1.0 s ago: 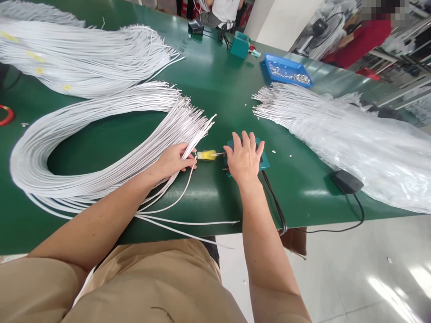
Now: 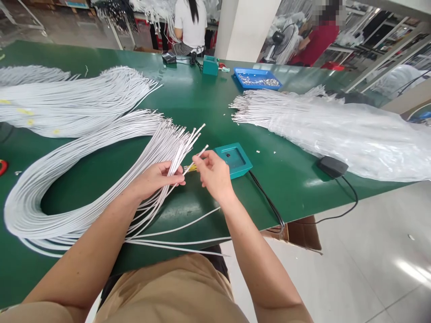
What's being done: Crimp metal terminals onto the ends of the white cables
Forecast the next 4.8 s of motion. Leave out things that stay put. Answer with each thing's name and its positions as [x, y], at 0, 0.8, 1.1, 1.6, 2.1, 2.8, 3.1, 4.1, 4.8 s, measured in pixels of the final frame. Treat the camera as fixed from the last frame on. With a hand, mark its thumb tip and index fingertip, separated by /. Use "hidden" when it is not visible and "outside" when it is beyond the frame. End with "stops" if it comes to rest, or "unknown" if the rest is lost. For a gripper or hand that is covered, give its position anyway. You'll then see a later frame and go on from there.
white cable: [176, 183] [173, 202] [174, 201] [173, 200] [176, 200] [178, 200] [180, 200] [202, 199] hidden
left hand: [186, 178]/[182, 175] [187, 173]/[179, 172] [185, 174]/[177, 172] [183, 173]/[179, 173] [186, 172]/[190, 165] [185, 174]/[183, 164] [185, 175]/[184, 166] [181, 167]/[181, 168] [185, 172]/[188, 174]
right hand: [193, 155]/[196, 163] [185, 162]/[183, 164] [187, 162]/[189, 170] [186, 161]/[187, 171] [189, 164]/[187, 170] [201, 165]/[198, 167] [201, 164]/[199, 167] [165, 233]/[165, 235] [191, 147]/[193, 151]

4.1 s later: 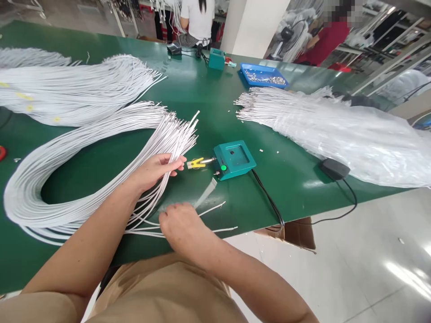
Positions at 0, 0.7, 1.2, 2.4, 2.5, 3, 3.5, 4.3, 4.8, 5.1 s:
white cable: hidden [175, 180] [170, 190] [182, 196] [183, 195] [183, 193] [186, 197] [188, 197] [184, 196] [185, 186]
left hand: [185, 162]/[185, 163] [189, 167]/[191, 169] [187, 163]/[179, 162] [190, 168]/[179, 166] [190, 167]/[179, 167] [191, 169]/[188, 156] [189, 167]/[188, 158] [191, 170]/[188, 163] [187, 169]/[184, 159] [186, 169]/[183, 164]
right hand: [166, 227]/[167, 229] [197, 142]/[199, 147] [186, 150]/[189, 154] [185, 146]/[186, 161] [187, 146]/[190, 163] [188, 156]/[188, 159] [197, 160]/[193, 156] [203, 158]/[202, 157] [205, 154]/[207, 144] [171, 222]/[171, 224]

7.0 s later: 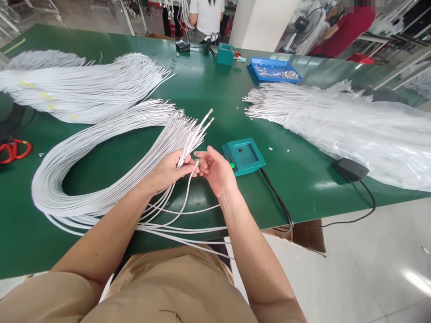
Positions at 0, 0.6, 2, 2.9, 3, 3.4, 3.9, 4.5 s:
left hand: [197, 166]/[190, 165] [196, 167]/[190, 164] [199, 169]/[206, 156] [199, 170]/[204, 159] [199, 169]/[203, 157] stops
right hand: [205, 146]/[198, 158] [205, 149]/[199, 160] [204, 158]/[202, 162] [207, 156]/[200, 157] [204, 155]/[197, 159] [208, 148]/[198, 163] [200, 158]/[199, 162] [197, 158]/[196, 163]

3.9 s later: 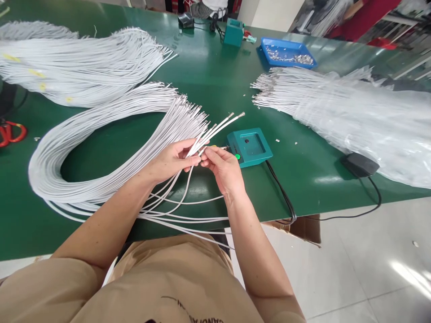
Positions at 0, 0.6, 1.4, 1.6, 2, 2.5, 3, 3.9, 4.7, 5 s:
white cable: [187, 187] [189, 186] [190, 185] [190, 185] [191, 185] [187, 183] [169, 216] hidden hidden hidden
left hand: [203, 158]/[209, 148] [203, 158]/[206, 146] [200, 157]/[198, 147] [200, 158]/[197, 148] [202, 160]/[198, 151] [196, 156]/[195, 145] [200, 151]/[198, 154] [199, 155]/[188, 148] [201, 157]/[190, 152] [201, 154]/[196, 147]
right hand: [205, 147]/[203, 151] [202, 147]/[200, 152] [215, 151]/[212, 149] [215, 149]/[211, 152] [215, 146]/[212, 140] [200, 157]/[198, 148] [180, 225]/[188, 230] [193, 144]/[196, 146] [198, 137]/[206, 154] [203, 142]/[202, 151]

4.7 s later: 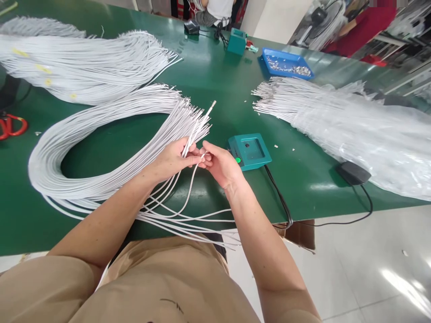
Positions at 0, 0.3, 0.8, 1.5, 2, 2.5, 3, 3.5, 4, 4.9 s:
white cable: [191, 186] [189, 186] [190, 185] [192, 186] [190, 185] [209, 173] hidden hidden hidden hidden
left hand: [203, 158]/[192, 153] [203, 156]/[198, 149] [201, 156]/[202, 146] [203, 160]/[201, 150] [200, 160]/[199, 153] [197, 146]/[196, 148] [200, 148]/[195, 149] [201, 158]/[190, 150] [202, 158]/[192, 152] [203, 156]/[207, 145]
right hand: [202, 139]/[208, 156] [207, 144]/[204, 153] [204, 150]/[203, 153] [220, 150]/[214, 153] [229, 142]/[233, 130] [180, 207]/[181, 211] [192, 158]/[197, 167] [196, 146]/[200, 148] [207, 139]/[204, 150] [206, 147]/[202, 152]

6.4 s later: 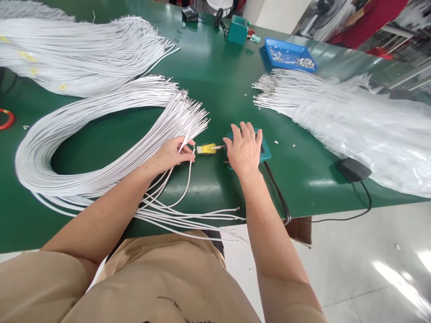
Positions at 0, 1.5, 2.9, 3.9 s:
left hand: [197, 158]/[195, 146] [203, 155]/[190, 151] [202, 154]/[202, 140] [201, 153]/[200, 142]
right hand: [228, 138]/[233, 125] [206, 146]/[208, 153] [211, 146]/[206, 147] [214, 148]/[211, 145]

